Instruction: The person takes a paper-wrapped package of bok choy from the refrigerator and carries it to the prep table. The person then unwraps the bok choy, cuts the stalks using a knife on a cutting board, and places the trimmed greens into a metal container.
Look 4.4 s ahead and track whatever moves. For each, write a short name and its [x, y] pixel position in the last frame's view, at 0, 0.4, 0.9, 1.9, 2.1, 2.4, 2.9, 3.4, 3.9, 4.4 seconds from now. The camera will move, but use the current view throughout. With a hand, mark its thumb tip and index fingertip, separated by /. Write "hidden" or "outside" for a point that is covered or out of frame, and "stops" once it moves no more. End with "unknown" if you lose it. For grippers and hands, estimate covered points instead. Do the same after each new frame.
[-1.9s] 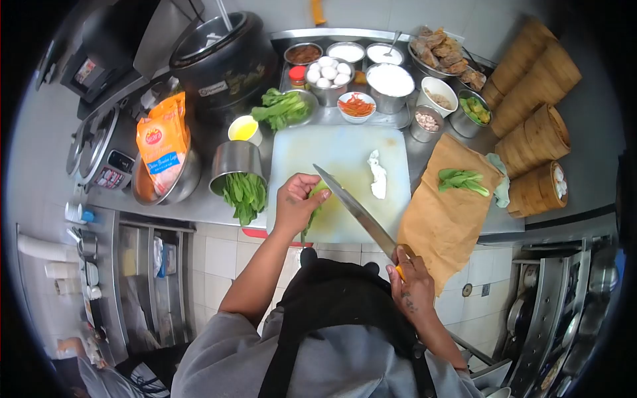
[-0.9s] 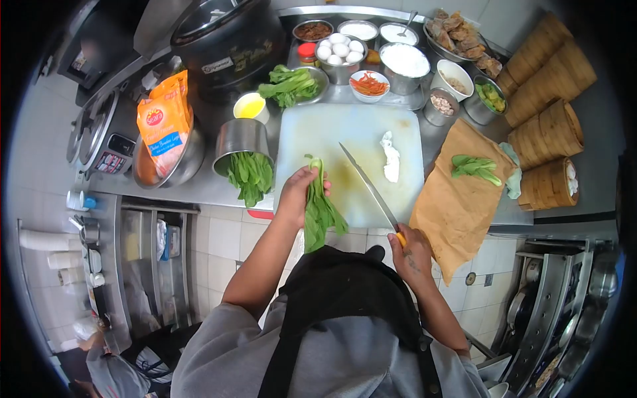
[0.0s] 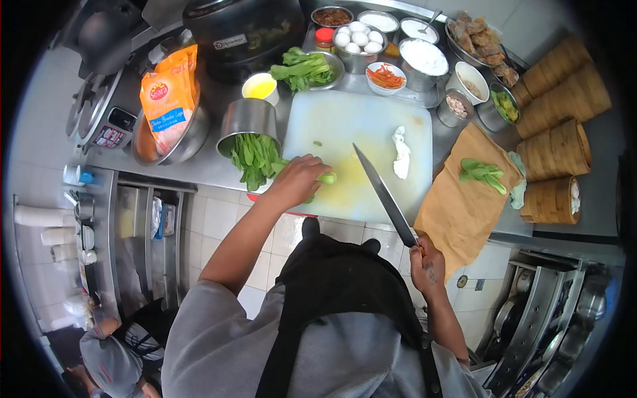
knife with orange handle: [388, 202] [389, 221] [395, 213] [394, 212] [397, 213] [423, 218] [499, 265] [494, 273] [455, 212] [373, 167]
bok choy with broad leaves: [304, 179] [302, 184] [301, 182] [261, 169] [266, 159] hidden hidden hidden hidden hidden
long leafy bok choy: [480, 168] [480, 168] [480, 168] [480, 168] [480, 168] [480, 168] [493, 170] [479, 155] [404, 138] [349, 169]
left hand: [320, 183]/[329, 169] [319, 188]/[327, 177] [318, 185]/[328, 178] [257, 151]/[255, 144] [259, 130]/[253, 127] [286, 160]/[273, 145] [502, 172]/[503, 167] [512, 142]/[511, 131] [401, 77]/[407, 71] [313, 122]/[318, 106]
right hand: [413, 244]/[414, 245] [421, 246]/[431, 247] [419, 229]/[430, 230] [421, 243]/[430, 250] [421, 245]/[429, 252] [445, 254]/[449, 261] [499, 296]/[490, 306] [497, 300]/[489, 309] [461, 253]/[462, 246] [378, 189]/[384, 177]

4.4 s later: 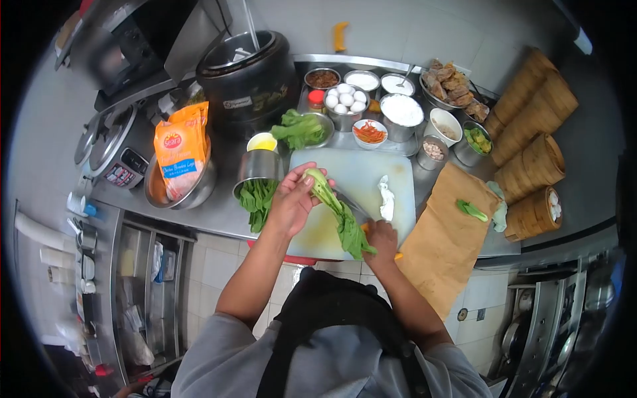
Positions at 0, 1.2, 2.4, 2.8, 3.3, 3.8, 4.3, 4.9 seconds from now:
long leafy bok choy: [341, 214] [395, 242] [445, 256] [436, 269] [429, 262] [424, 259] [435, 269] [472, 324]
left hand: [311, 175]/[315, 163] [427, 226]/[434, 214] [474, 226]/[476, 220] [469, 244]/[468, 235] [457, 241]/[457, 235] [457, 227]/[461, 225] [462, 246]/[466, 238] [476, 223]/[476, 219]
right hand: [367, 230]/[372, 219] [462, 239]/[463, 228] [491, 280]/[492, 279] [469, 255]/[469, 243] [462, 250]/[458, 242] [470, 250]/[467, 238] [469, 257]/[469, 245] [489, 333]/[486, 338]

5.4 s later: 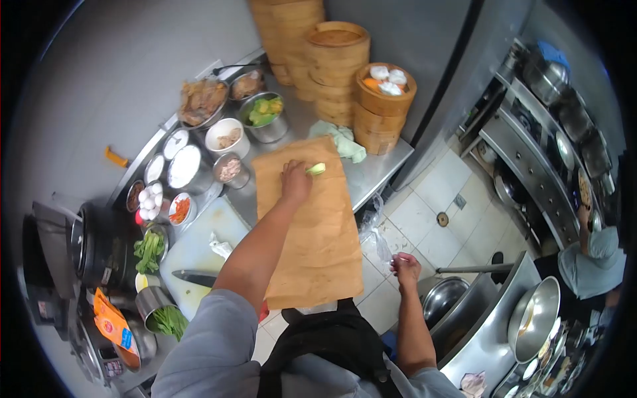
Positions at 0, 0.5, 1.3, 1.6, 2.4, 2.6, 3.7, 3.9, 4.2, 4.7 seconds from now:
knife with orange handle: [211, 280] [211, 280] [199, 306] [200, 326] [199, 326] [202, 316] [237, 299] [243, 309] [237, 308] [232, 311]
small slender bok choy: [309, 170] [185, 271] [181, 320] [183, 316] [193, 320] [198, 319] [211, 318] stops
left hand: [309, 173]/[307, 163] [171, 276]/[163, 265] [177, 322]/[169, 322] [178, 314]/[169, 315] [189, 321]/[180, 318] [192, 324]/[184, 320] [205, 324]/[204, 312] [201, 324]/[198, 315] stops
right hand: [395, 252]/[398, 252] [248, 288]/[251, 281] [225, 323]/[221, 306] [232, 342]/[222, 325] [227, 341]/[221, 325] [224, 331]/[225, 317] [267, 309]/[279, 304] [266, 310]/[279, 306] [262, 305]/[273, 298] [252, 307]/[262, 298]

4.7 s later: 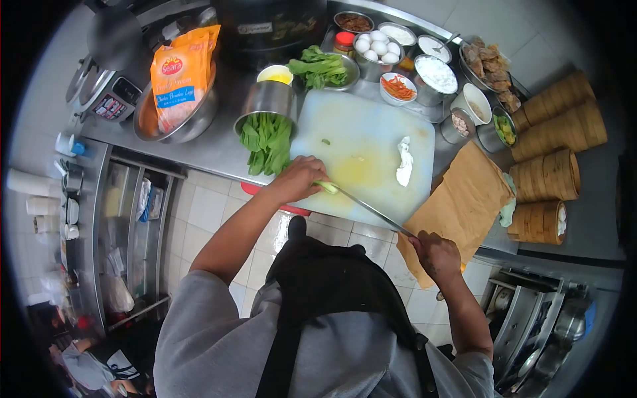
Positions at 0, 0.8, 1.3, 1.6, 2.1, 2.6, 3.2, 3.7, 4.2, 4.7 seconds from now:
knife with orange handle: [383, 218] [399, 228] [389, 207] [405, 218] [477, 252] [432, 200] [383, 213] [347, 228] [283, 246] [355, 300]
small slender bok choy: [321, 184] [308, 175] hidden hidden hidden hidden hidden hidden hidden hidden
crumpled white paper towel: [404, 161] [404, 161] [404, 161] [404, 161] [408, 168] [331, 139] [274, 197] [206, 204] [214, 245] [222, 233]
left hand: [320, 188]/[331, 180] [310, 181]/[313, 171] [293, 142]/[278, 124] [385, 222]/[395, 192] [412, 175]/[419, 146] [337, 143]/[339, 134] [284, 195]/[283, 186] [210, 203]/[211, 195] [211, 234]/[215, 230] [231, 220]/[234, 223]
right hand: [413, 238]/[424, 240] [428, 246]/[437, 246] [411, 246]/[423, 240] [419, 245]/[436, 231] [471, 276]/[480, 276] [439, 233]/[447, 227] [393, 234]/[389, 240] [361, 245]/[359, 257] [298, 250]/[299, 258] [363, 304]/[360, 313]

